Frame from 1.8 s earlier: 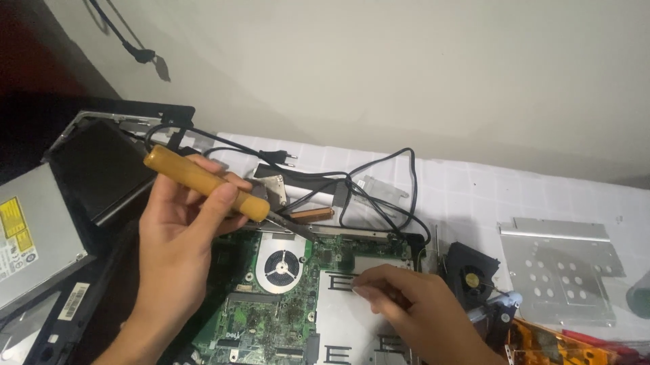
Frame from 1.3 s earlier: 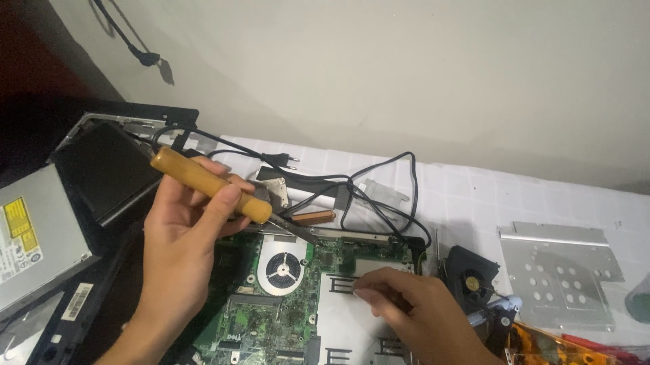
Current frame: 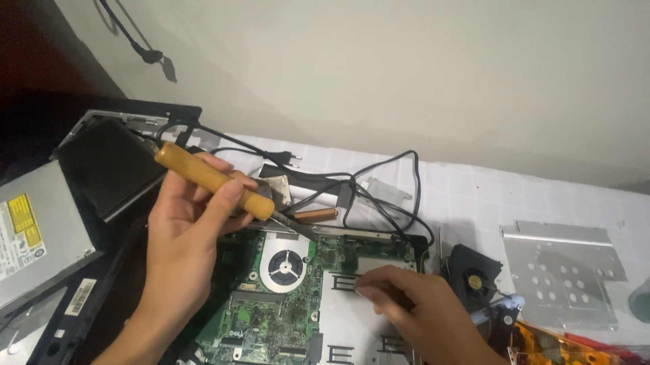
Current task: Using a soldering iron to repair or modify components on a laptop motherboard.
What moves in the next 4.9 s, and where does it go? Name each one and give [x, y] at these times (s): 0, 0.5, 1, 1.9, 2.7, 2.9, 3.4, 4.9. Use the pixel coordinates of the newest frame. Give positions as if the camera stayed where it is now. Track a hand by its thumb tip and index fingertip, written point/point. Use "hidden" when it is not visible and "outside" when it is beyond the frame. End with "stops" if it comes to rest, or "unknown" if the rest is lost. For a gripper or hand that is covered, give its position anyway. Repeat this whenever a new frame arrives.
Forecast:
left hand: [236, 185]/[229, 169] [236, 184]/[227, 169] [226, 179]/[220, 161] [227, 180]/[223, 164] [225, 177]/[219, 162] [222, 175]/[219, 160] [224, 177]/[220, 163] [226, 177]/[223, 165]

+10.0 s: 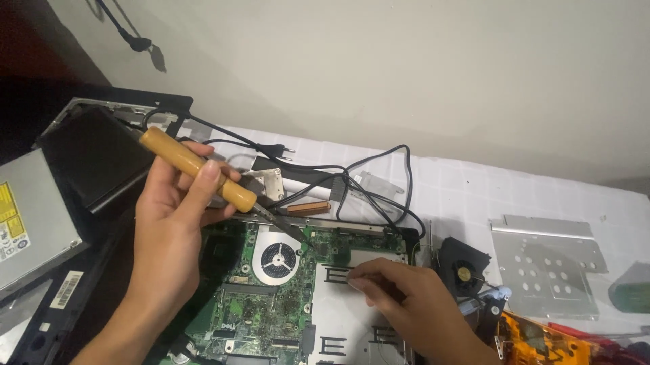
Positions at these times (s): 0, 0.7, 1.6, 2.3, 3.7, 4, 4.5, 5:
wooden-handled soldering iron: [226, 190] [226, 190] [233, 208] [236, 209] [241, 213] stops
left hand: [212, 166]/[211, 152] [215, 168]/[210, 153] [220, 170]/[222, 135] [223, 172]/[220, 132] [229, 176]/[232, 137] [230, 176]/[230, 135] [230, 175]/[226, 132] [225, 172]/[226, 132]

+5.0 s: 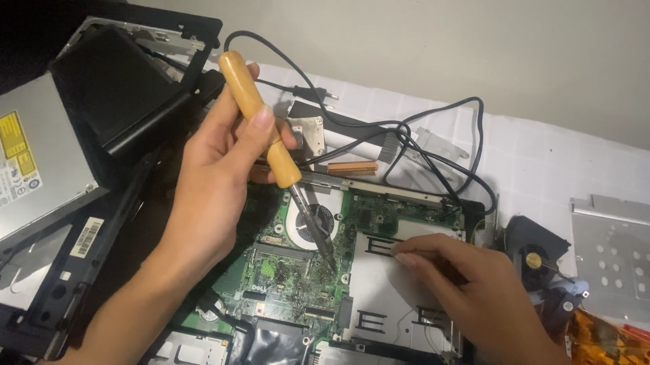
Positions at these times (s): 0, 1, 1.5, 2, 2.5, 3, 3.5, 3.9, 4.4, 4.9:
left hand: [264, 112]/[264, 62] [279, 123]/[263, 56] [279, 123]/[263, 56] [281, 123]/[267, 58] [268, 115]/[257, 53] [272, 119]/[262, 55] [274, 120]/[266, 58] [277, 121]/[272, 60] stops

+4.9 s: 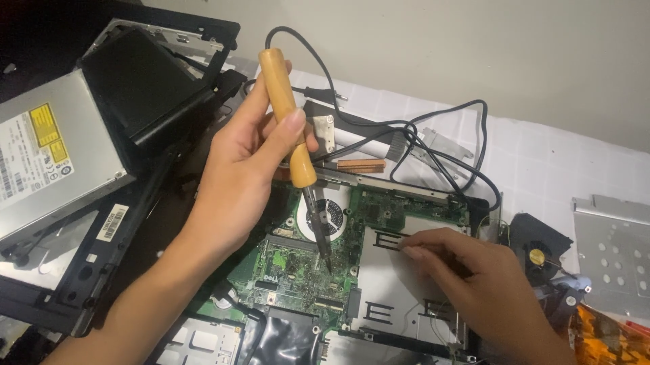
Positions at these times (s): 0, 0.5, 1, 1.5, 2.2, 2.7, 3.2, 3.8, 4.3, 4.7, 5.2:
left hand: [298, 117]/[292, 59] [302, 117]/[292, 57] [282, 105]/[263, 38] [289, 111]/[273, 44] [291, 113]/[275, 42] [299, 119]/[279, 38] [297, 118]/[279, 38] [295, 115]/[276, 38] [290, 113]/[272, 36] [294, 115]/[272, 37] [289, 111]/[272, 36]

